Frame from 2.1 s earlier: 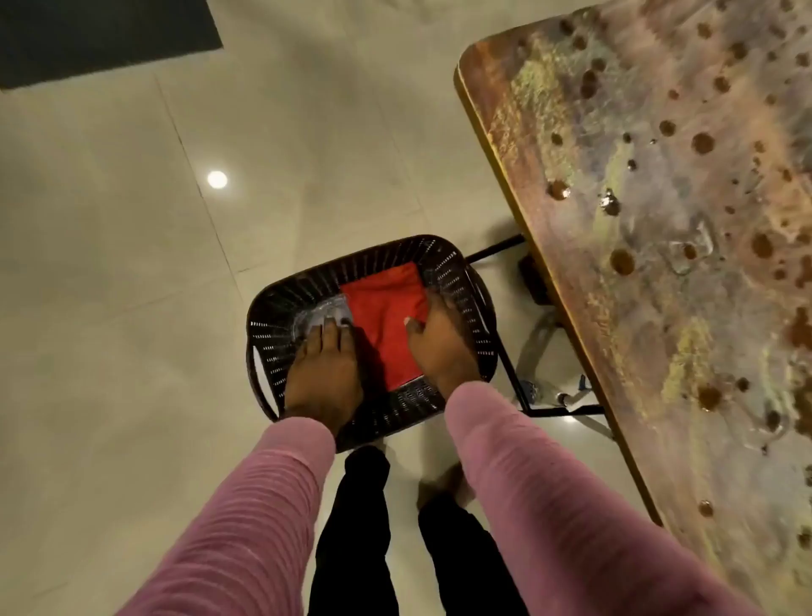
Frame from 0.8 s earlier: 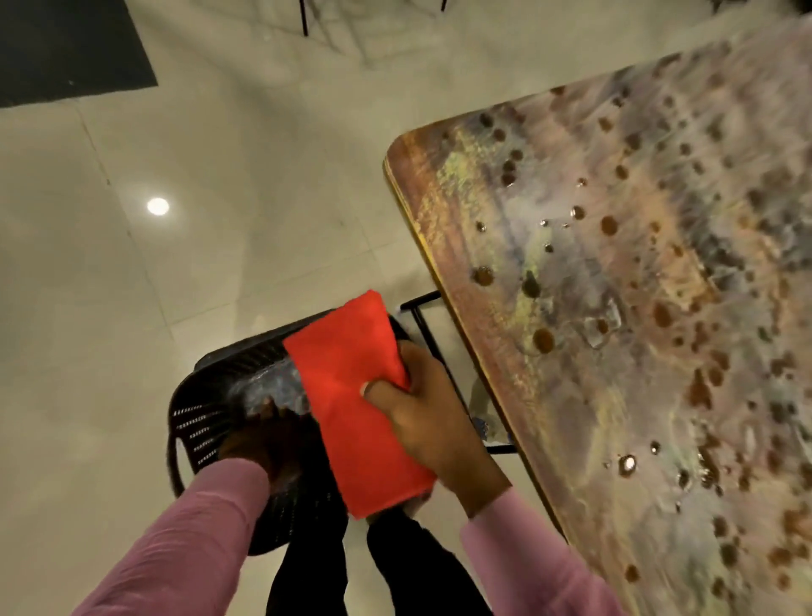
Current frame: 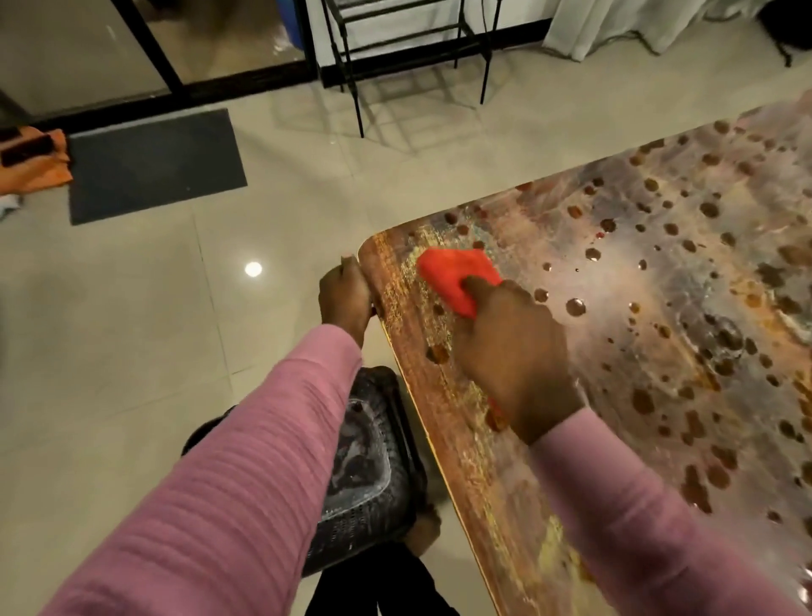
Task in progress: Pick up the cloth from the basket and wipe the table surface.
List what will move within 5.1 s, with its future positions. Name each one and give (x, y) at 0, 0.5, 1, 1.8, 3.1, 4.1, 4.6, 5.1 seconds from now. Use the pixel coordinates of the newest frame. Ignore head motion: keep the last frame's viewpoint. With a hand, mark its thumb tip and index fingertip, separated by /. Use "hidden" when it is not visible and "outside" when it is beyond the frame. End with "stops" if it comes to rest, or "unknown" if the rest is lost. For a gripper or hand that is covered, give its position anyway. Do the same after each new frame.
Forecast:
red cloth: (462, 286) (445, 306) (418, 307) (396, 269) (389, 287) (407, 335) (415, 339) (428, 360)
left hand: (345, 255)/(375, 272) (362, 223)/(389, 234) (375, 232)/(389, 228) (375, 242)/(380, 230) (379, 252)/(391, 259) (369, 256)/(378, 263) (366, 228)/(342, 211) (379, 234)/(356, 210)
right hand: (465, 314)/(463, 289) (410, 320)/(418, 281) (400, 321)/(404, 288) (381, 272)/(379, 252) (385, 306)/(368, 281) (415, 352)/(386, 341) (417, 355)/(399, 331) (418, 379)/(410, 352)

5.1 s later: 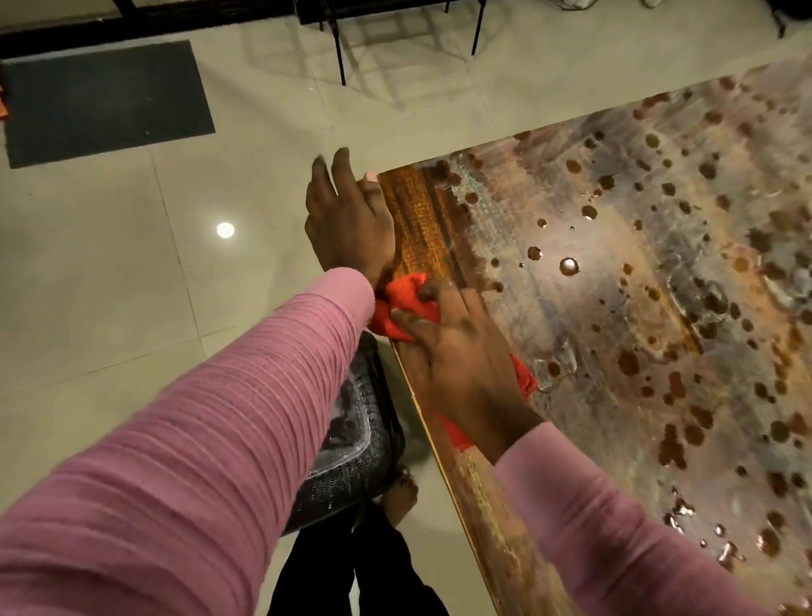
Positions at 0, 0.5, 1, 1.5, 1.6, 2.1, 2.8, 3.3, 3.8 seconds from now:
red cloth: (416, 318) (411, 346) (418, 369) (431, 380) (431, 381) (445, 395) (484, 404) (462, 448) (451, 497)
left hand: (364, 179)/(339, 151) (369, 183)/(349, 154) (368, 182)/(347, 152) (370, 178)/(350, 151) (376, 180)/(359, 154) (391, 259)/(357, 226) (385, 261)/(357, 231) stops
right hand: (406, 337)/(397, 309) (412, 362)/(399, 343) (420, 387)/(404, 367) (432, 404)/(415, 371) (434, 402)/(418, 371) (439, 417)/(432, 396) (491, 423)/(473, 388) (460, 460)/(448, 432) (460, 515)/(437, 484)

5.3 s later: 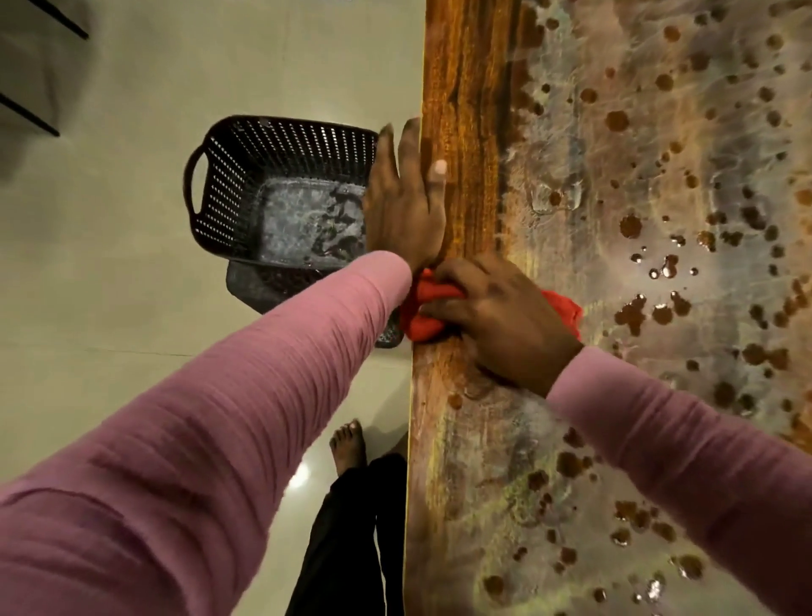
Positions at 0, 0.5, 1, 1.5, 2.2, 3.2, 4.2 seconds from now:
red cloth: (450, 305) (451, 323) (456, 364) (474, 425) (413, 502) (450, 539) outside
left hand: (435, 160)/(411, 121) (427, 164)/(401, 123) (437, 168)/(417, 128) (466, 285)/(457, 234) (473, 291)/(470, 245) (484, 387)/(485, 328) (484, 387)/(481, 335)
right hand: (452, 325)/(425, 308) (455, 349)/(425, 327) (459, 386)/(437, 357) (476, 433)/(471, 395) (412, 518)/(402, 482) (442, 553)/(439, 514) outside

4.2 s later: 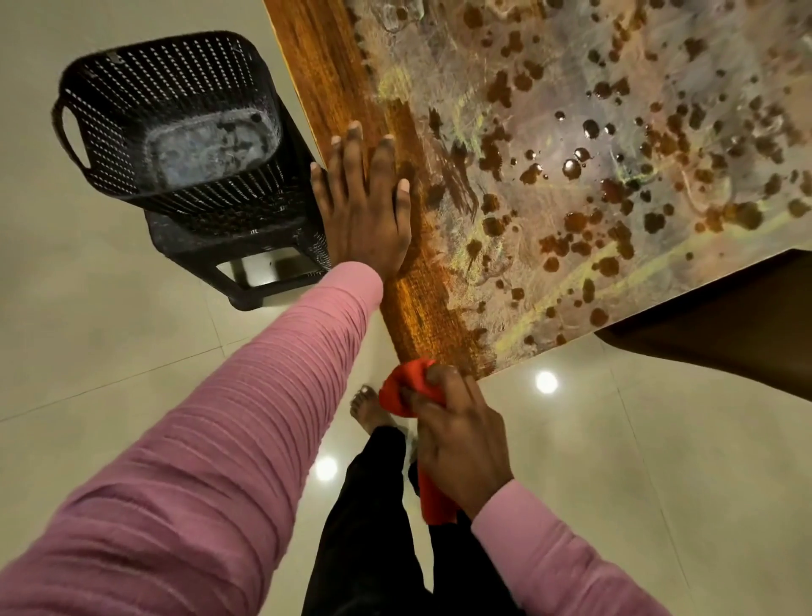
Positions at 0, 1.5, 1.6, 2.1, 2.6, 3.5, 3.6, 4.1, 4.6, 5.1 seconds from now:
red cloth: (419, 400) (534, 311) (509, 305) (508, 306) (501, 291) (483, 264) (488, 247) (479, 227) (461, 204) (458, 180)
left hand: (399, 181)/(381, 143) (403, 212)/(373, 186) (403, 212)/(374, 185) (379, 214)/(355, 189) (371, 217)/(349, 188) (361, 222)/(331, 191) (368, 218)/(336, 188) (349, 215)/(318, 203) (353, 212)/(327, 202) (356, 214)/(328, 204)
right hand: (420, 414)/(404, 395) (532, 315)/(532, 281) (510, 318)/(510, 281) (507, 313)/(506, 285) (502, 296)/(503, 271) (488, 255)/(482, 240) (495, 244)/(494, 225) (484, 231)/(480, 209) (471, 211)/(463, 189) (466, 184)/(460, 165)

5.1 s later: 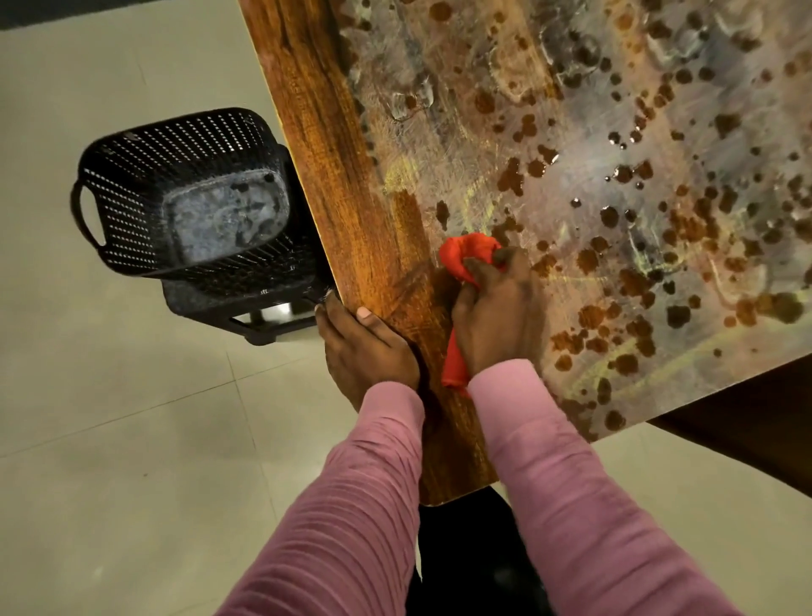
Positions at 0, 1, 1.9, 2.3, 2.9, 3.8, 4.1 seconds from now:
red cloth: (466, 277) (431, 260) (408, 213) (443, 173) (424, 148) (412, 137) (381, 128)
left hand: (360, 310)/(333, 295) (304, 230)/(278, 234) (301, 227)/(290, 236) (299, 229)/(288, 235) (301, 231)/(290, 236) (305, 229)/(294, 232) (269, 124)/(254, 134)
right hand: (474, 283)/(469, 260) (428, 275)/(421, 254) (408, 225)/(401, 202) (450, 175)/(447, 156) (426, 143)/(425, 130) (403, 148)/(421, 111) (376, 144)/(374, 120)

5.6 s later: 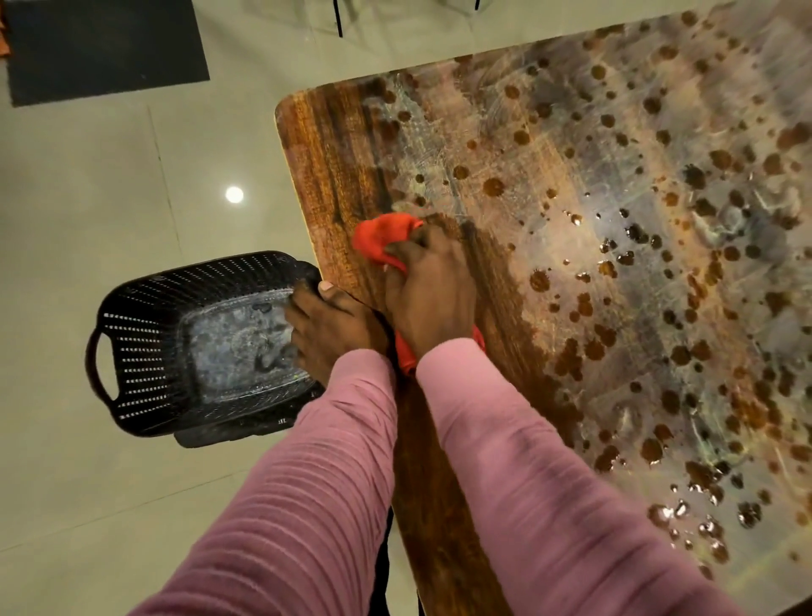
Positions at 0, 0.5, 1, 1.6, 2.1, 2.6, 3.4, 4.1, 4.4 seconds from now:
red cloth: (393, 257) (400, 223) (395, 203) (375, 195) (363, 164) (366, 135) (339, 97) (382, 106) (443, 110)
left hand: (322, 289)/(305, 288) (321, 290)/(301, 285) (322, 288)/(306, 285) (278, 182)/(261, 189) (280, 185)/(261, 187) (280, 183)/(266, 188) (283, 184)/(269, 186) (289, 182)/(260, 175) (382, 139)/(358, 107)
right hand: (393, 265)/(392, 242) (403, 229)/(402, 207) (408, 204)/(396, 184) (378, 188)/(379, 178) (374, 153)/(368, 139) (374, 121)/(365, 105) (339, 76)/(323, 56) (386, 92)/(372, 73) (447, 68)/(443, 50)

